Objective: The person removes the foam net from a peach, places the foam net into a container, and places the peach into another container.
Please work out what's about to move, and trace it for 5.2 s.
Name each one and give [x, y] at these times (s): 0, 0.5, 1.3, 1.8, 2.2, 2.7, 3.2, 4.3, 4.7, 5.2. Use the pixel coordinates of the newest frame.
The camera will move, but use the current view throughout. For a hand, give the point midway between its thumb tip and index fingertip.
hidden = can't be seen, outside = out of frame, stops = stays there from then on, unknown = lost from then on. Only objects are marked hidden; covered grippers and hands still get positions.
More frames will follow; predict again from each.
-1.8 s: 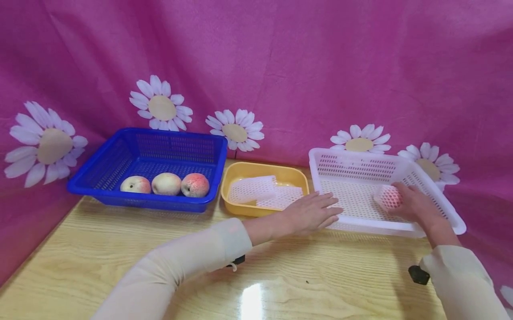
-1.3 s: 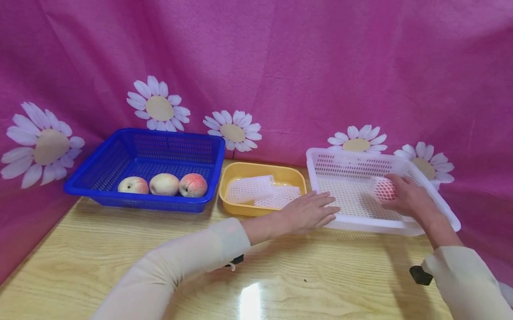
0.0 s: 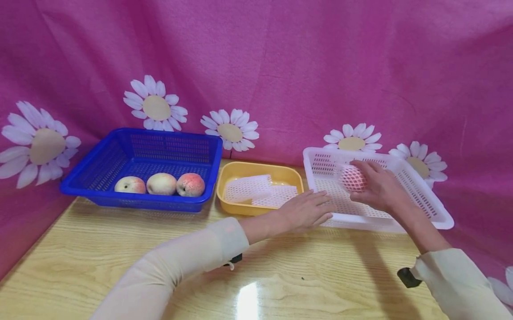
red and yellow peach: [353, 179] [345, 177] [334, 174] [322, 173] [311, 174] [298, 177] [285, 180] [272, 202] [268, 211] [266, 219]
white foam net: [350, 178] [341, 176] [330, 173] [318, 172] [308, 174] [295, 176] [282, 179] [269, 201] [265, 210] [263, 218]
right hand: [350, 179] [342, 176] [332, 174] [320, 173] [311, 174] [298, 177] [284, 179] [270, 200] [267, 209] [266, 216]

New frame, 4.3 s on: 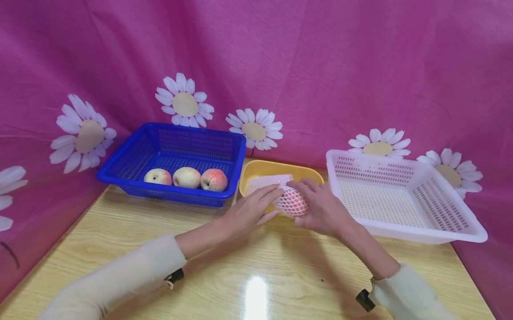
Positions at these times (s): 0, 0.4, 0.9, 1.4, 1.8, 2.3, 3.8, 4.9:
red and yellow peach: [294, 202] [290, 211] [287, 218] [285, 226] [281, 231] [280, 231] [282, 235] [281, 236]
white foam net: [291, 201] [287, 210] [285, 217] [282, 225] [280, 230] [279, 230] [282, 235] [283, 236]
left hand: [284, 200] [281, 207] [278, 214] [277, 220] [275, 224] [275, 225] [263, 227] [244, 219]
right hand: [293, 200] [289, 208] [287, 216] [285, 222] [282, 226] [281, 226] [290, 231] [312, 231]

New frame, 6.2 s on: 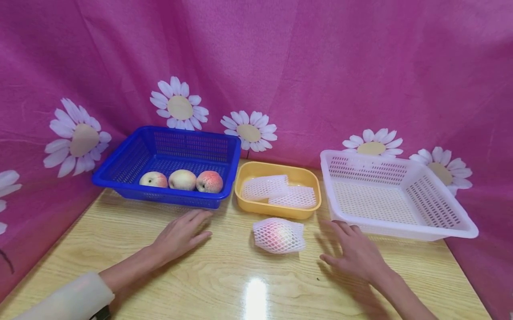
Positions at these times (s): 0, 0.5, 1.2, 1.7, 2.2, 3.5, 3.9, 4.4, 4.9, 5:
red and yellow peach: [277, 236] [277, 236] [277, 236] [276, 236] [276, 237] [286, 203] [290, 195] stops
white foam net: [279, 236] [279, 236] [279, 236] [277, 236] [272, 236] [283, 202] [287, 194] [288, 192] [284, 192] [283, 192]
left hand: [217, 221] [225, 221] [242, 224] [247, 227] [255, 228] [266, 199] [269, 192] [276, 189] [278, 196] [279, 197]
right hand: [322, 235] [308, 232] [295, 233] [284, 230] [275, 232] [288, 202] [292, 194] [292, 193] [287, 192] [287, 192]

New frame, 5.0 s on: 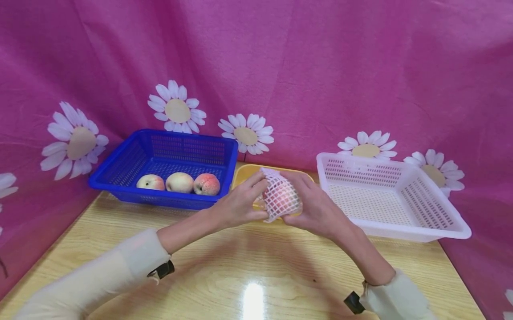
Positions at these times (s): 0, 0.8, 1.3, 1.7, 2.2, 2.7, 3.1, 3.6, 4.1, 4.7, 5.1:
red and yellow peach: [284, 196] [264, 190] [256, 187] [252, 185] [248, 181] [245, 180] [237, 177] [230, 177] [223, 174] [215, 167] [209, 164]
white foam net: [280, 194] [278, 189] [278, 184] [279, 181] [283, 178] [277, 186] [277, 192] [276, 192] [277, 193] [277, 191] [283, 188]
left hand: [275, 198] [268, 192] [263, 189] [257, 186] [253, 184] [249, 182] [242, 179] [235, 178] [229, 177] [220, 169] [215, 167]
right hand: [283, 194] [284, 189] [287, 182] [289, 179] [294, 180] [284, 190] [282, 192] [286, 194] [286, 191] [280, 180] [266, 178]

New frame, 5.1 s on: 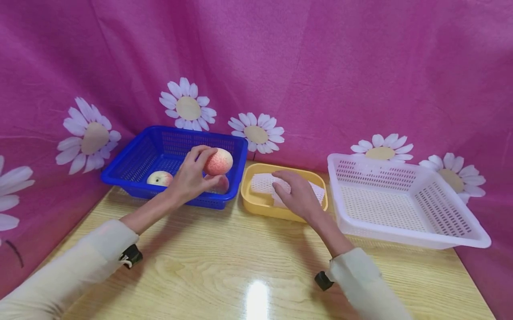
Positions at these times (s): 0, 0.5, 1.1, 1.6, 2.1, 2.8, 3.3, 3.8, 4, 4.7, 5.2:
red and yellow peach: [218, 162] [212, 159] [207, 157] [206, 157] [204, 156] [193, 154] [190, 154] [198, 156] [201, 159] [206, 161] [208, 165]
left hand: [224, 165] [218, 162] [213, 159] [213, 159] [211, 158] [201, 155] [198, 154] [205, 156] [208, 158] [215, 161] [216, 164]
right hand: [275, 178] [256, 181] [239, 185] [231, 189] [228, 190] stops

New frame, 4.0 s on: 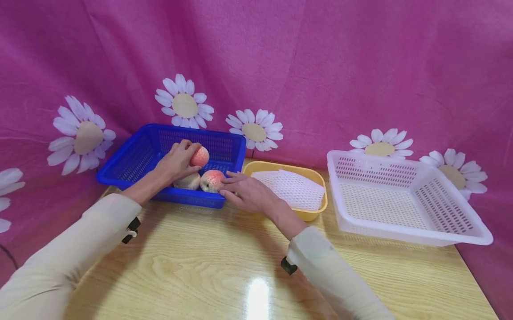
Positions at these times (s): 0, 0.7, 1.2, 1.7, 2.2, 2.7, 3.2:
red and yellow peach: [198, 157] [204, 160] [206, 163] stops
left hand: [206, 157] [212, 159] [213, 163] stops

